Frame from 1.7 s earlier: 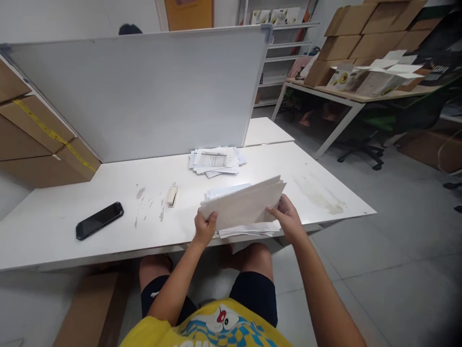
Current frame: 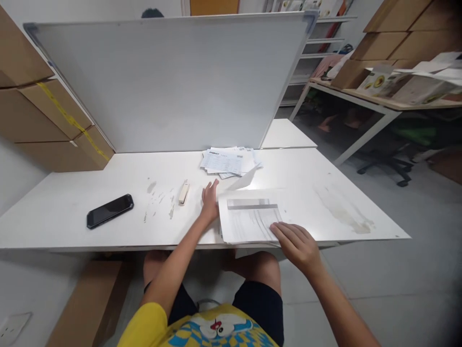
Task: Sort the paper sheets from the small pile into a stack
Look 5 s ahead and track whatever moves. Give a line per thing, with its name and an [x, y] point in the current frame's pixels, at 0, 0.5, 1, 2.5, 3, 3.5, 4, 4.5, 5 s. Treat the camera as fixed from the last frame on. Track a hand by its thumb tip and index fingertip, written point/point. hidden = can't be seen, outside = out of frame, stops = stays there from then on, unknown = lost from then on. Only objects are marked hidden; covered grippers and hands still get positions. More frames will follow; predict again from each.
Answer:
pale blue PONY form set: [231, 161] [231, 161] [229, 159] [236, 164] [248, 163] [343, 265] [368, 246] [309, 218] [264, 219]
left hand: [226, 197]/[223, 183] [215, 205]/[214, 189] [224, 179]/[224, 171] [223, 165]/[218, 162] [223, 163]/[224, 159] [226, 201]/[220, 189] [232, 210]/[219, 196] [222, 170]/[224, 165] [243, 235]/[257, 228]
right hand: [277, 235]/[264, 228] [276, 245]/[265, 234] [235, 168]/[242, 162] [257, 173]/[260, 170] [275, 171]/[275, 167] [355, 289]/[357, 282] [358, 246]/[365, 240] [322, 240]/[325, 234] [292, 232]/[278, 225]

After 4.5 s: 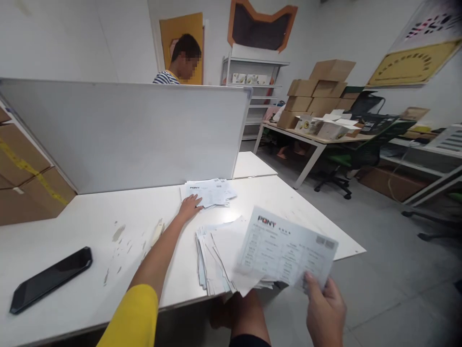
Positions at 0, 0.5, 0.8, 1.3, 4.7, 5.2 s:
pale blue PONY form set: [289, 251] [242, 254] [246, 266] [206, 235] outside [283, 251]
left hand: [203, 204]/[204, 199] [231, 280]/[245, 268] [231, 287]/[242, 275] [175, 252]/[177, 239] [260, 304]/[271, 295] [269, 262]/[259, 254]
right hand: [308, 273]/[309, 264] [279, 269]/[264, 261] [275, 272]/[263, 262] [234, 251]/[232, 243] outside [295, 248]/[288, 238]

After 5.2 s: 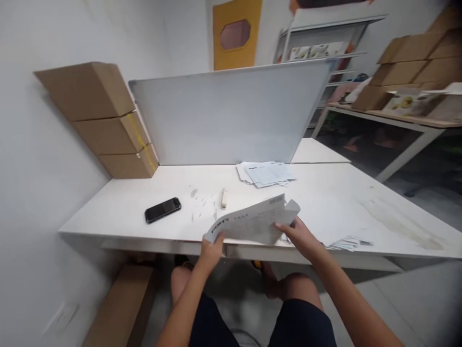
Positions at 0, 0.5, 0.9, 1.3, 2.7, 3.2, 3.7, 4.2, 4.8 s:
pale blue PONY form set: [251, 222] [232, 223] [225, 214] [231, 229] [237, 221] [237, 221] [241, 222] [251, 250] [314, 213]
left hand: [224, 230]/[221, 221] [215, 225]/[215, 215] [203, 214]/[202, 207] [205, 215]/[203, 205] unknown
right hand: [272, 220]/[271, 209] [257, 225]/[257, 222] [248, 218]/[243, 212] [253, 228]/[249, 223] [247, 213]/[247, 201] [230, 211]/[223, 202] [231, 211]/[222, 202] [273, 269]/[258, 257] [314, 222]/[309, 214]

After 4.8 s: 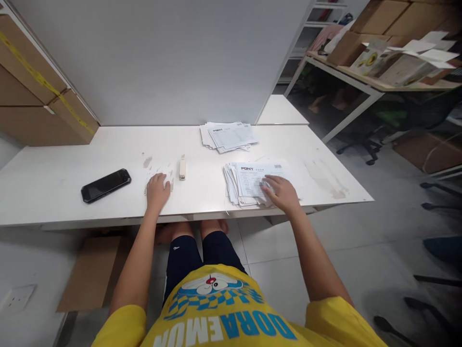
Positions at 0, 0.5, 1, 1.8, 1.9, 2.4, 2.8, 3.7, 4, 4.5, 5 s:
pale blue PONY form set: [234, 136] [234, 136] [226, 137] [229, 134] [229, 134] [222, 135] [226, 136] [224, 138] [202, 163] [191, 216] [184, 218]
left hand: [167, 183]/[167, 176] [165, 185]/[165, 179] [164, 183]/[165, 179] [159, 183]/[162, 178] [159, 183]/[162, 178] [161, 183]/[163, 178] [161, 184]/[163, 179] [159, 181]/[161, 177] [165, 182]/[168, 178] [176, 239]/[183, 230] [172, 240]/[174, 234]
right hand: [262, 187]/[259, 179] [216, 149]/[224, 143] [229, 143]/[228, 144] [216, 144]/[222, 139] [218, 142]/[223, 139] [221, 149]/[220, 151] [225, 140]/[226, 137] [213, 148]/[216, 144] [201, 175]/[199, 167] [192, 248]/[183, 231] [222, 219]/[221, 218]

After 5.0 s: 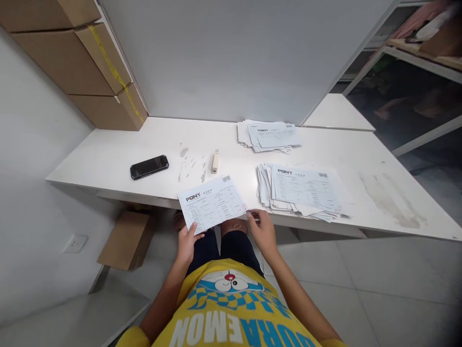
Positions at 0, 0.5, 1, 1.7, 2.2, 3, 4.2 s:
pale blue PONY form set: [212, 203] [211, 203] [210, 204] [215, 204] [222, 187] [210, 187] [224, 183]
left hand: [197, 222]/[198, 218] [193, 220]/[196, 219] [193, 221]/[194, 219] [199, 219]/[199, 217] [195, 194]/[187, 187] [179, 188]/[177, 184] [218, 164]/[223, 154]
right hand: [248, 214]/[247, 213] [233, 222]/[228, 219] [233, 225]/[236, 219] [254, 218]/[246, 220] [248, 194]/[245, 191] [237, 196]/[235, 188] [244, 191]/[247, 182]

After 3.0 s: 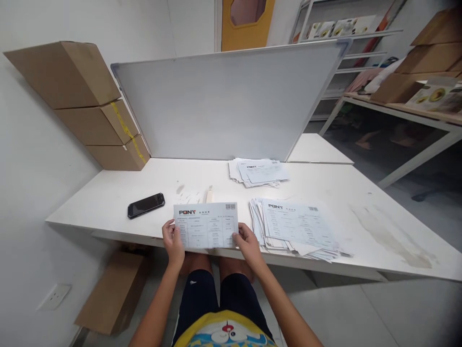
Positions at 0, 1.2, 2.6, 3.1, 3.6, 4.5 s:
pale blue PONY form set: [206, 226] [221, 221] [288, 224] stops
pale blue PONY form set: [264, 173] [264, 173] [264, 173] [257, 172] [231, 225] [205, 241]
left hand: [177, 226]/[175, 222] [216, 200]/[219, 190] [205, 192]/[208, 192] [204, 194]/[210, 196] [229, 247]/[220, 227] [190, 248]/[186, 240]
right hand: [234, 234]/[233, 226] [242, 229]/[245, 219] [253, 171]/[255, 174] [257, 180]/[259, 182] [239, 250]/[232, 232] [270, 245]/[264, 246]

